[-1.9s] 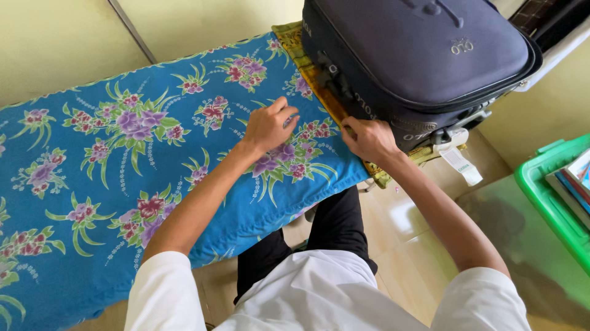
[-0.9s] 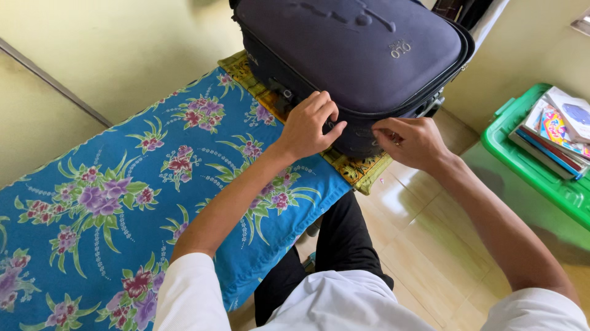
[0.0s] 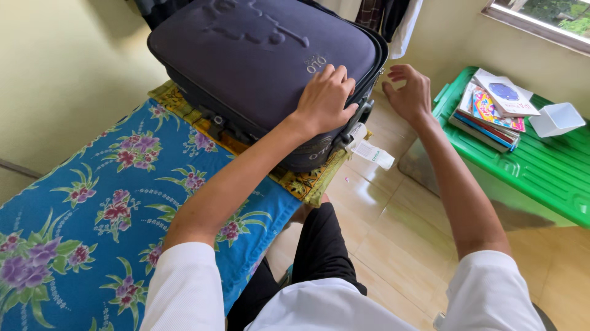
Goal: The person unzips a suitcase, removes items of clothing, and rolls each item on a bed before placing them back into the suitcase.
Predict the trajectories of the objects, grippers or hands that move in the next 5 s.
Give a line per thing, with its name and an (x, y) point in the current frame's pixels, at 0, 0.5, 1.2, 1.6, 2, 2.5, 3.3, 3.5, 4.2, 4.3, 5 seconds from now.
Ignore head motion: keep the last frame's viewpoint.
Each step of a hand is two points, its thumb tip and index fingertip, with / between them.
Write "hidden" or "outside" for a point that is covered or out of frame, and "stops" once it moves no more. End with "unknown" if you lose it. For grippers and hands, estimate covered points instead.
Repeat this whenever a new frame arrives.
dark navy suitcase: (269, 74) (273, 70) (277, 65) (278, 65) (274, 69) (273, 69) (271, 77) (272, 79) (269, 83) (270, 84) (278, 91)
left hand: (355, 107)/(346, 98) (389, 76)/(386, 59) (381, 62)/(380, 63) (385, 58)/(384, 58) (378, 78)/(377, 80) (360, 90)/(362, 92) (320, 128)/(329, 121) (312, 136)/(321, 127) (282, 149)/(279, 141) (282, 150)/(281, 141) (278, 150)/(277, 146)
right hand: (385, 82)/(392, 68) (391, 80)/(392, 71) (387, 86)/(387, 83) (384, 89)/(383, 86) (379, 90)/(381, 86) (364, 97)/(367, 95) (329, 132)/(328, 130) (320, 136)/(321, 133) (282, 150)/(285, 145) (282, 154)/(285, 147) (280, 153)/(268, 121)

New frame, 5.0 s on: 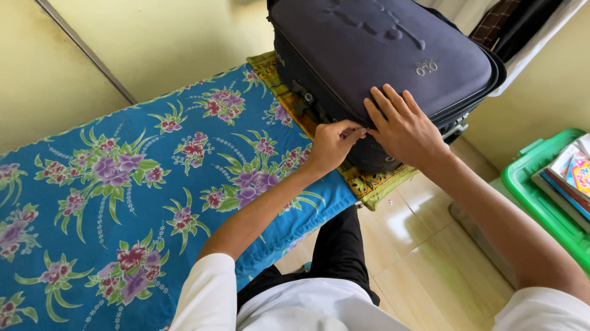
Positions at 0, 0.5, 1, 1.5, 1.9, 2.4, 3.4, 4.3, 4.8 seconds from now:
dark navy suitcase: (380, 74) (387, 71) (370, 57) (363, 58) (350, 59) (354, 56) (359, 61) (359, 67) (358, 70)
left hand: (364, 130)/(364, 127) (344, 107)/(344, 105) (307, 73)/(306, 72) (303, 73)/(302, 72) (297, 75)/(297, 75) (288, 63)/(288, 64) (261, 22)/(258, 23) (262, 9)/(261, 9) (262, 9)/(259, 5)
right hand: (367, 133)/(367, 99) (381, 125)/(382, 102) (351, 114)/(369, 95) (306, 80)/(289, 47) (280, 42)/(282, 9) (285, 46)/(286, 15) (287, 52)/(287, 22) outside/(279, 2) (265, 12)/(281, 9)

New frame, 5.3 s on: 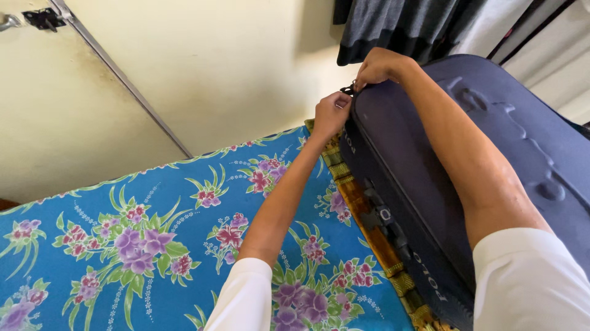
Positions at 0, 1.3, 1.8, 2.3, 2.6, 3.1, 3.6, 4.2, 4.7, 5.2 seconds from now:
dark navy suitcase: (470, 188) (471, 195) (468, 191) (465, 191) (472, 193) (498, 198) (516, 212) (548, 247) (560, 250) (581, 258)
left hand: (353, 100)/(350, 98) (344, 108)/(343, 109) (341, 108)/(340, 109) (338, 109)/(338, 110) (339, 103)/(343, 96) (384, 114)/(360, 96) (435, 157)/(409, 126) (473, 310)/(512, 238) (481, 285)/(518, 234) (534, 277)/(557, 217)
right hand: (359, 88)/(358, 84) (429, 60)/(436, 52) (435, 53)/(445, 46) (440, 51)/(444, 46) (434, 63)/(440, 64) (469, 105)/(474, 82) (507, 158)/(512, 126) (558, 283)/(560, 234) outside/(588, 295) outside

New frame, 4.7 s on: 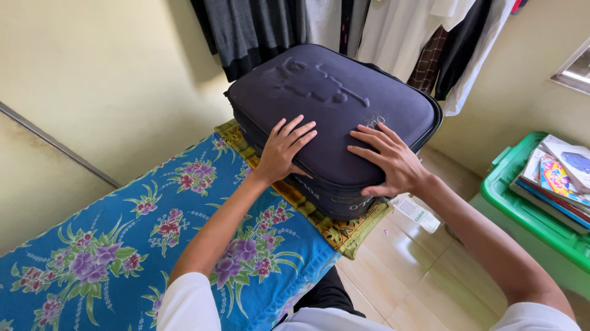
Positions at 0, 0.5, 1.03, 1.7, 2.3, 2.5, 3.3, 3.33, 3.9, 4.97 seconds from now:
left hand: (316, 176)/(316, 131) (326, 150)/(319, 108) (342, 89)/(320, 52) (348, 125)/(337, 102) stops
right hand: (360, 195)/(349, 146) (370, 175)/(372, 124) (419, 105)/(419, 81) (463, 56)/(460, 56) (507, 16)/(490, 33) (509, 22)/(498, 30) (469, 90)/(490, 64) (468, 91)/(487, 67) (455, 110)/(455, 104) (441, 116)/(439, 129)

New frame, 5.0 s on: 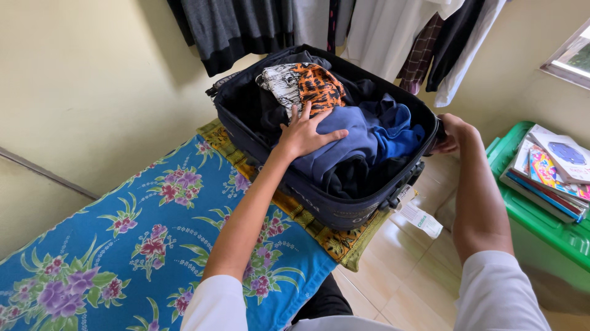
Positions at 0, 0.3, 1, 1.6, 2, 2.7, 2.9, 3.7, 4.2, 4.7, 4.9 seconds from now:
black T-shirt with orange and white print: (300, 88) (300, 88) (294, 88) (291, 83) (280, 67) (270, 81) (270, 79) (225, 129) (145, 197) (110, 271) (104, 277)
left hand: (345, 138)/(330, 110) (341, 138)/(326, 108) (296, 105)/(282, 77) (304, 105)/(277, 67) (299, 97)/(243, 56) (284, 122)/(266, 87) (267, 102)/(258, 87) (112, 170)/(114, 155) (25, 263)/(18, 254) outside outside
right hand: (435, 119)/(433, 132) (442, 97)/(449, 101) (316, 92)/(325, 71) (317, 79)/(320, 71) (305, 50)/(304, 42) (290, 124)/(298, 54) (299, 106)/(302, 46) (321, 99)/(303, 71) (238, 152)/(229, 137) (201, 207)/(199, 199) (203, 212)/(197, 206)

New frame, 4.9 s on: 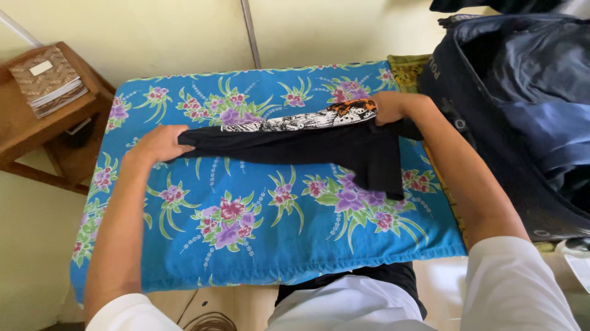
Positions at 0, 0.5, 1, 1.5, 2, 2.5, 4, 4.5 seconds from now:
black T-shirt with orange and white print: (290, 134) (282, 138) (281, 144) (281, 155) (302, 165) (289, 170) (161, 194) (119, 172)
left hand: (190, 152)/(187, 146) (195, 149)/(192, 138) (205, 170)/(198, 137) (201, 179)/(194, 162) (203, 205)/(200, 177) (179, 220)/(179, 201) (82, 278)/(81, 274) (83, 262)/(65, 260)
right hand: (380, 125)/(375, 118) (370, 141)/(376, 119) (362, 146)/(358, 118) (374, 158)/(373, 138) (412, 155)/(394, 126) (389, 143)/(371, 116) (222, 126)/(210, 110) (154, 95)/(138, 92)

